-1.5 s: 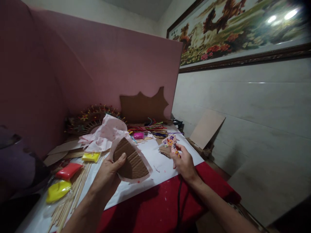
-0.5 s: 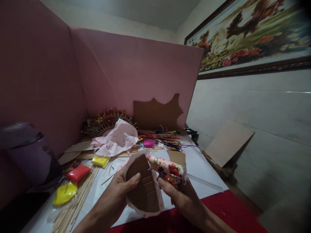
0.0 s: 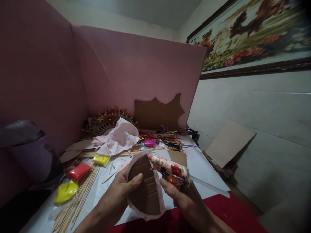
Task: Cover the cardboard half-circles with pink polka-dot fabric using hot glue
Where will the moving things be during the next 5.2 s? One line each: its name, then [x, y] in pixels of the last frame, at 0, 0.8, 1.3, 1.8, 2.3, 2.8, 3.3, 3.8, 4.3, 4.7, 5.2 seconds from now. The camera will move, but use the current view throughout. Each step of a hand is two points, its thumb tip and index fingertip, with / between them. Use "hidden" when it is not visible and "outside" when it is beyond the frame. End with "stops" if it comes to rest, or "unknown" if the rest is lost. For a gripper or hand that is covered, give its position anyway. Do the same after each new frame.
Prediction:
floral-patterned hot glue gun: [172, 172] [169, 168] [168, 170] [168, 172] [169, 177] [170, 175] [170, 180] [171, 179] [171, 184] stops
left hand: [145, 174]/[148, 159] [145, 174]/[148, 157] [144, 174]/[148, 156] [144, 174]/[146, 156] [143, 173]/[145, 155] stops
right hand: [162, 178]/[153, 165] [161, 174]/[153, 159] [161, 176]/[152, 161] [161, 178]/[151, 165] [162, 184]/[152, 171] [162, 181]/[151, 168] [164, 193]/[151, 180] [164, 190]/[153, 175] [166, 198]/[153, 184] [165, 202]/[153, 189] [165, 202]/[154, 186]

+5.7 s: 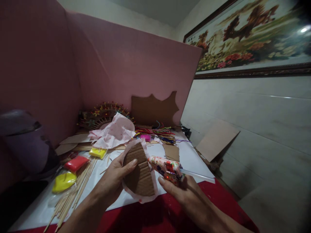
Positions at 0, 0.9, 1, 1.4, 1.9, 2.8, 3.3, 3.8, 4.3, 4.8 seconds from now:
floral-patterned hot glue gun: [166, 168] [166, 171] [166, 172] [168, 173] [168, 172] [168, 179] [171, 183] [171, 179] [170, 184] [171, 184]
left hand: [140, 159]/[141, 147] [138, 158]/[138, 141] [138, 158]/[137, 141] [137, 157]/[136, 141] [139, 158]/[139, 142] [137, 157]/[135, 140] [136, 155]/[137, 144] stops
right hand: [162, 182]/[152, 172] [159, 180]/[148, 171] [159, 180]/[149, 172] [161, 181]/[154, 181] [161, 181]/[151, 175] [163, 195]/[155, 182] [166, 197]/[159, 197] [164, 186]/[156, 187] [166, 197]/[159, 196] [165, 193]/[159, 195]

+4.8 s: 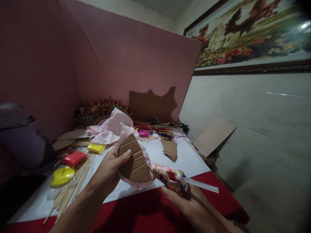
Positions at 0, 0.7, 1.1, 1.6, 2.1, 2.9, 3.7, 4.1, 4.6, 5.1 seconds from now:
cardboard half-circle backed with pink fabric: [133, 161] [133, 160] [132, 159] [133, 160] [132, 159] [131, 159] [130, 157] [124, 153] [132, 160] [138, 167]
floral-patterned hot glue gun: [169, 176] [170, 180] [170, 182] [171, 180] [170, 183] [173, 183] [183, 157] [170, 156] [169, 159] [171, 155]
left hand: [134, 150]/[134, 138] [134, 149]/[133, 137] [133, 149]/[132, 138] [133, 149]/[133, 138] [133, 150]/[133, 140] [133, 150]/[132, 141] [132, 149]/[130, 138] [125, 145]/[123, 134] [131, 149]/[131, 136] [134, 155]/[135, 137]
right hand: [163, 185]/[156, 187] [167, 210]/[157, 192] [167, 198]/[160, 191] [167, 190]/[161, 192] [167, 224]/[159, 200] [170, 206]/[163, 198] [181, 163]/[179, 164] [175, 162]/[174, 158] [166, 156]/[162, 152] [144, 144]/[136, 153]

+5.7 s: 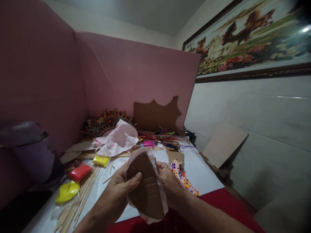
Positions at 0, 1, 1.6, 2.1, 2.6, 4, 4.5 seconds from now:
cardboard half-circle backed with pink fabric: [146, 186] [145, 189] [147, 195] [148, 195] [145, 185] [144, 182] [142, 179]
left hand: [143, 174]/[147, 160] [145, 173]/[148, 161] [148, 176]/[151, 159] [151, 178]/[153, 163] [142, 169]/[142, 150] [140, 166]/[136, 147] [140, 164]/[137, 147]
right hand: [152, 158]/[141, 170] [150, 163]/[151, 179] [153, 152]/[153, 170] [149, 159]/[158, 177] [160, 155]/[156, 171] [158, 173]/[159, 187] [158, 181]/[156, 183]

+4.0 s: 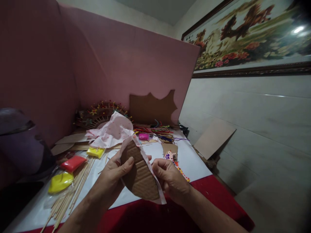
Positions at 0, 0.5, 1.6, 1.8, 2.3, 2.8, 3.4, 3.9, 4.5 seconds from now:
cardboard half-circle backed with pink fabric: [139, 171] [138, 167] [139, 168] [139, 170] [139, 170] [139, 170] [134, 164] [135, 166] [138, 169]
left hand: [135, 156]/[132, 138] [136, 154]/[133, 138] [137, 155]/[133, 139] [138, 157]/[137, 141] [140, 157]/[137, 141] [138, 155]/[136, 142] [133, 152]/[131, 141] [136, 153]/[136, 147] [137, 155]/[139, 149]
right hand: [153, 162]/[153, 175] [153, 169]/[151, 172] [151, 159]/[154, 174] [149, 159]/[153, 176] [156, 153]/[151, 171] [154, 153]/[150, 172] [155, 179]/[155, 174] [157, 176]/[157, 178] [153, 168]/[152, 189]

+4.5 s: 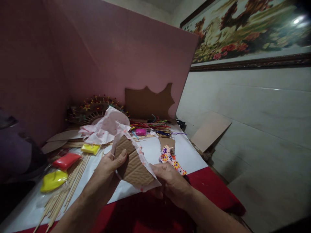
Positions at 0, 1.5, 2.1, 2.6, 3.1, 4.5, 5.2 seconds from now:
cardboard half-circle backed with pink fabric: [134, 164] [128, 156] [128, 156] [128, 155] [127, 155] [130, 158] [129, 157]
left hand: [132, 150]/[134, 145] [133, 151]/[133, 143] [136, 153]/[135, 141] [136, 153]/[134, 139] [136, 153]/[134, 142] [140, 155]/[139, 148] [141, 156]/[140, 149]
right hand: [149, 163]/[148, 184] [142, 166]/[142, 176] [159, 153]/[154, 165] [156, 154]/[153, 170] [155, 165]/[155, 170] [150, 163]/[158, 182] [159, 153]/[155, 178]

